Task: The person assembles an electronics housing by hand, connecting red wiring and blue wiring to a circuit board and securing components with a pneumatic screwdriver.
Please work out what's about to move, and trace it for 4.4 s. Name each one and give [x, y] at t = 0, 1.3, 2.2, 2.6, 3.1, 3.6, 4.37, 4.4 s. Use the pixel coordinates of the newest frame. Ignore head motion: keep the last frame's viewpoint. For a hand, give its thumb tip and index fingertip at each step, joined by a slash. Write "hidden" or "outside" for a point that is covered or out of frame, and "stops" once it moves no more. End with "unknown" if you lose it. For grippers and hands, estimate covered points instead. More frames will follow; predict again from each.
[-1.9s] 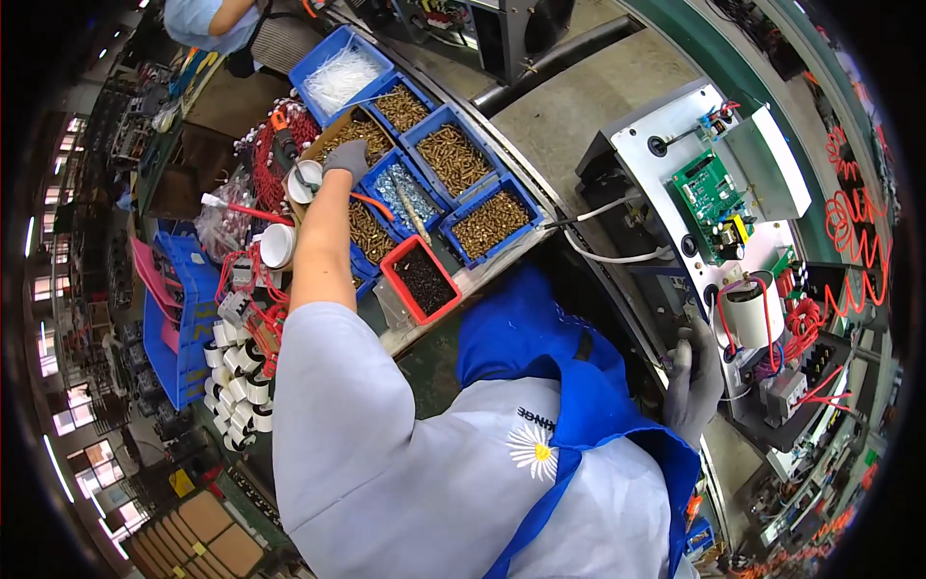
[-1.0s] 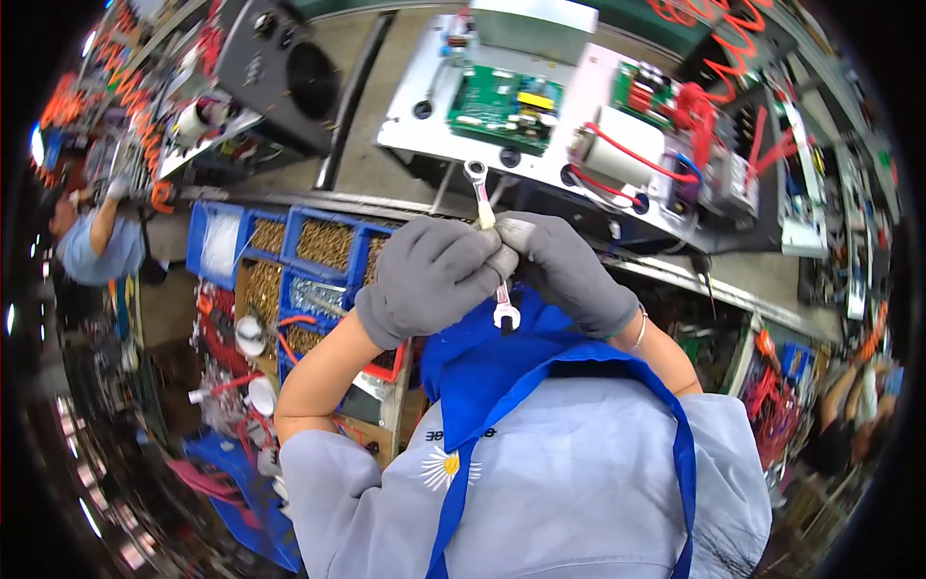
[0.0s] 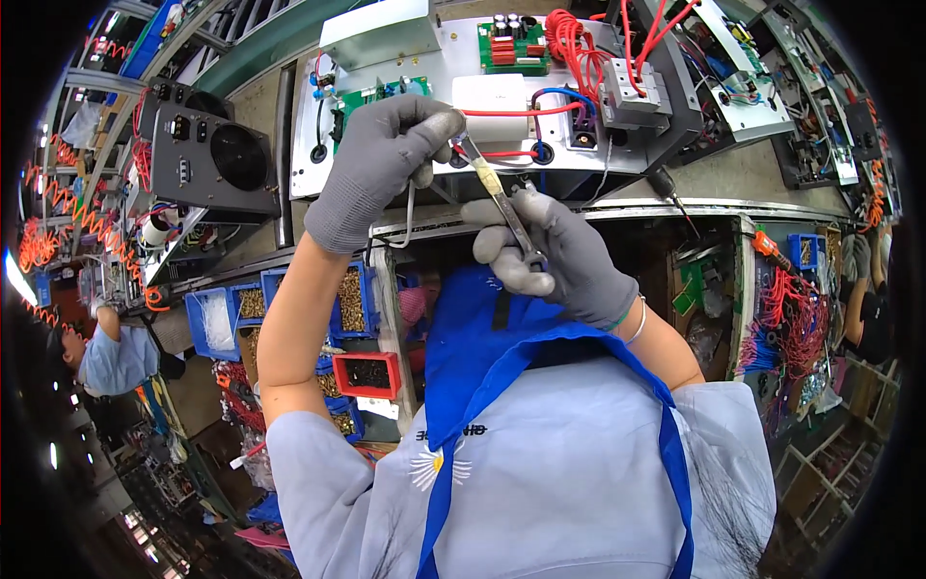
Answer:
silver combination wrench with taped handle: [498, 195] [556, 164] [583, 136] [589, 146] [597, 160] [589, 154] [579, 164] [583, 145]
left hand: [453, 117]/[456, 125] [547, 94]/[565, 77] [566, 83]/[554, 81] [591, 87]/[560, 84] [565, 101]/[563, 89] [569, 88]/[555, 86] [563, 92]/[555, 88] [561, 95]/[554, 88]
right hand: [520, 195]/[467, 215] [572, 178]/[542, 172] [687, 124]/[601, 134] [566, 196]/[537, 212] [609, 118]/[539, 152] [603, 108]/[538, 149] [602, 118]/[538, 144] [618, 106]/[543, 129]

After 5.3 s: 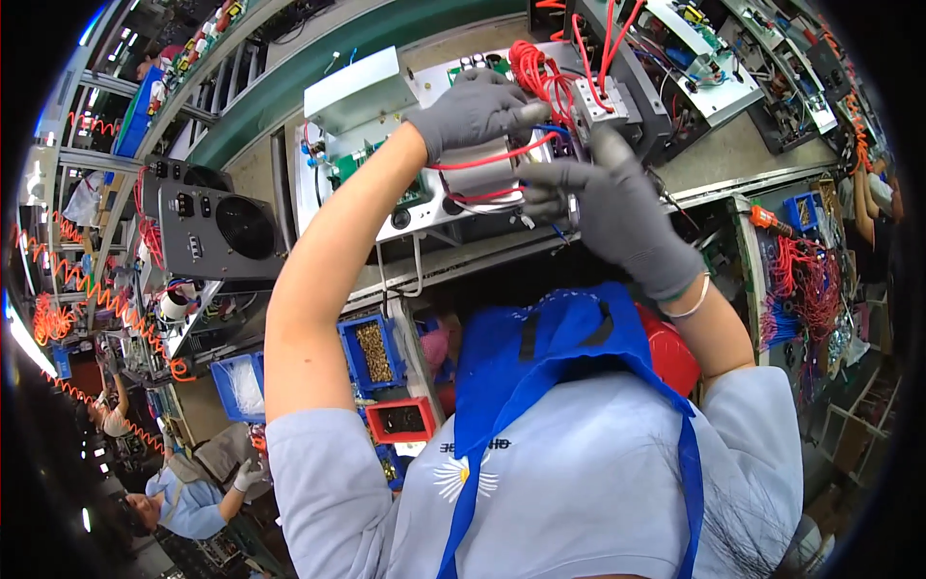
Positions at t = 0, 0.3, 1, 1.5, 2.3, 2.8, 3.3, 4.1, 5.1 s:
silver combination wrench with taped handle: [570, 191] [571, 200] [550, 194] [532, 191] [549, 202] [561, 211] [546, 185] [535, 172] [534, 185]
left hand: [539, 118]/[524, 116] [538, 118]/[526, 118] [536, 119]/[526, 115] [535, 120]/[523, 116] [543, 241]/[569, 210] [580, 229]/[575, 221] [484, 123]/[476, 118] [476, 110]/[473, 118] [553, 215]/[558, 197]
right hand: [584, 134]/[524, 159] [582, 136]/[521, 180] [553, 170]/[522, 193] [527, 227]/[515, 216] [557, 262]/[544, 254] [588, 248]/[577, 214] [570, 221]/[560, 189] [553, 193]/[537, 168] [533, 138]/[500, 117]

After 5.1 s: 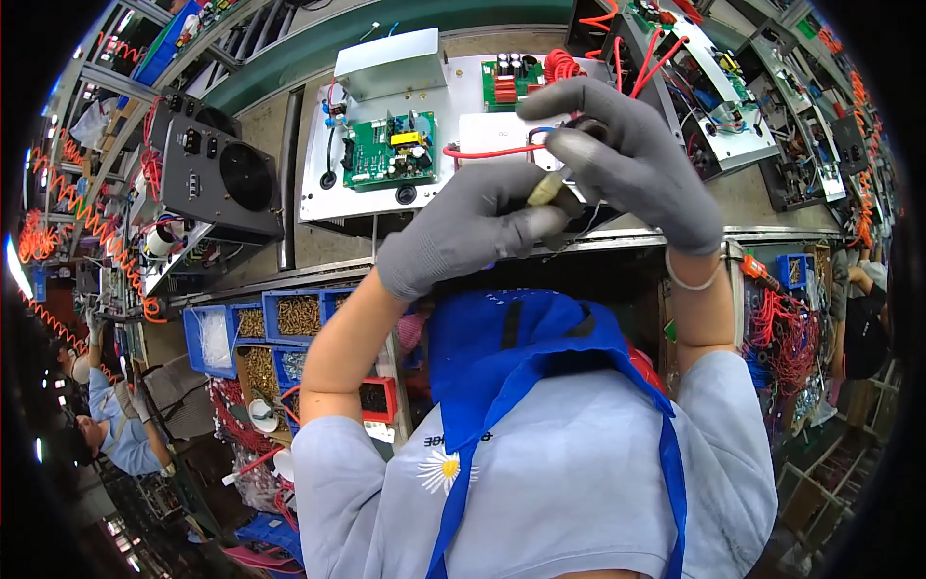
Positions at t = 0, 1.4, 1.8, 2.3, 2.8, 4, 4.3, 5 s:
silver combination wrench with taped handle: [550, 185] [455, 191] [455, 189] [451, 186] [446, 176] [446, 209] [447, 203] [468, 200]
left hand: [562, 217]/[567, 202] [453, 148]/[516, 116] [453, 137]/[530, 119] [454, 138]/[545, 141] [453, 132]/[546, 134] [459, 144]/[551, 145] [461, 145]/[545, 139] [457, 146]/[554, 143]
right hand: [560, 140]/[531, 115] [456, 207]/[431, 218] [458, 197]/[431, 204] [445, 216]/[434, 200] [451, 166]/[412, 184] [442, 193]/[416, 204] [444, 201]/[418, 212] [482, 188]/[455, 206]

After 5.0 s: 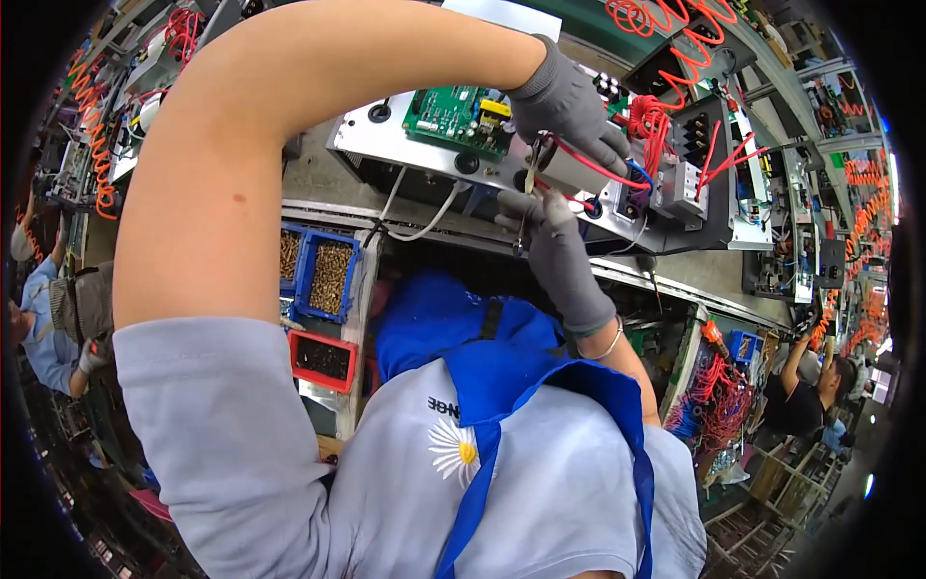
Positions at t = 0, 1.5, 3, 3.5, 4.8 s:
silver combination wrench with taped handle: [528, 191] [519, 188] [525, 182] [521, 193] [548, 171]
right hand: [555, 188]/[505, 190] [536, 189]/[493, 195] [488, 243]/[491, 210] [487, 247]/[490, 218] [535, 211]/[504, 196]

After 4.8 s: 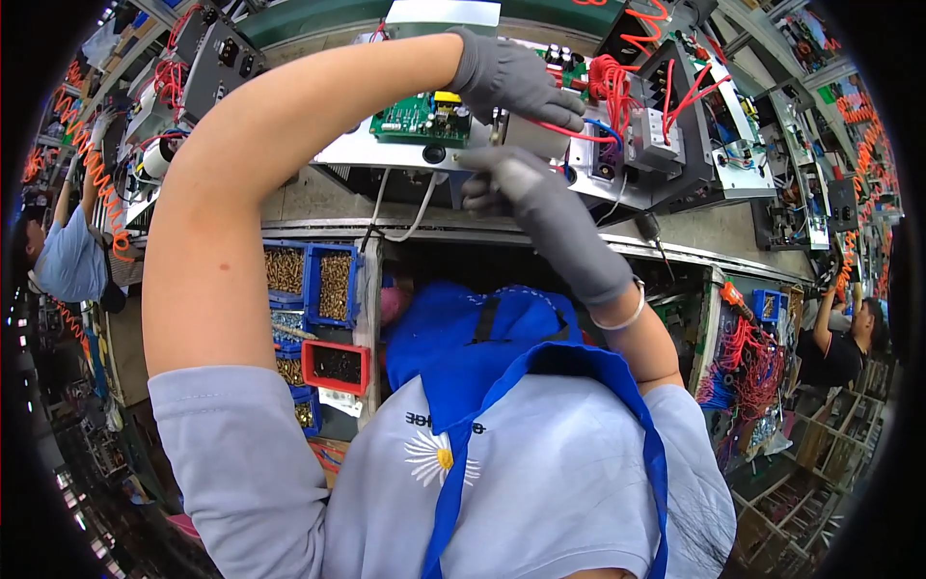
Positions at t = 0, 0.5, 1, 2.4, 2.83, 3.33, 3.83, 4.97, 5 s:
silver combination wrench with taped handle: [496, 142] [489, 150] [492, 148] [473, 138] [477, 147] [481, 157] [477, 161] hidden hidden
left hand: [492, 109]/[584, 124] [492, 109]/[588, 123] [485, 109]/[584, 119] [464, 166]/[448, 164] [474, 130]/[457, 133] [485, 197]/[469, 165] [483, 181]/[486, 170] [526, 175]/[481, 120] [524, 172]/[481, 116]
right hand: [486, 179]/[464, 175] [476, 192]/[458, 189] [475, 196]/[469, 182] [552, 93]/[547, 82] [551, 93]/[547, 82] [555, 102]/[549, 82] [566, 94]/[552, 76] [597, 256]/[596, 246] [598, 261]/[597, 251]

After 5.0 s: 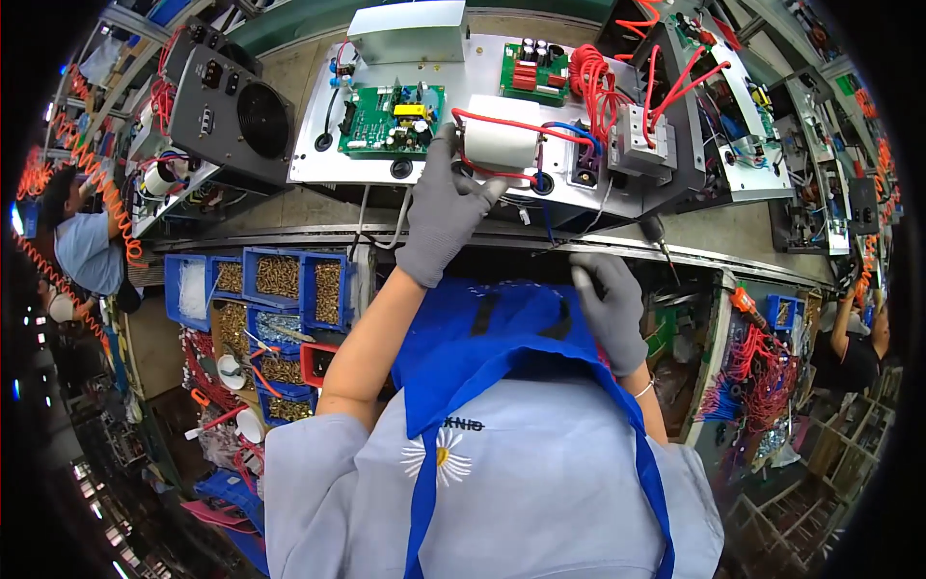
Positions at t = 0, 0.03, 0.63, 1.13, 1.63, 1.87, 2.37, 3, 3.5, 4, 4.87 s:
red plastic stool: hidden hidden hidden hidden hidden hidden hidden [631, 391] [575, 381] [567, 374] [630, 393]
left hand: [499, 185]/[451, 128] [497, 182]/[451, 124] [491, 202]/[510, 189] [448, 180]/[484, 173] [493, 162]/[501, 193] [492, 166]/[505, 194] [498, 174]/[507, 195] [422, 224]/[418, 230] [276, 212]/[277, 212] [271, 183]/[273, 189] [279, 184]/[279, 177]
right hand: [579, 270]/[579, 259] [583, 273]/[582, 263] [543, 212]/[543, 190] [521, 213]/[532, 187] [536, 183]/[546, 176] [535, 181]/[544, 177] [528, 191]/[539, 184] [591, 282]/[598, 271] [613, 393]/[620, 406] [599, 402]/[600, 408] [596, 337]/[599, 335]

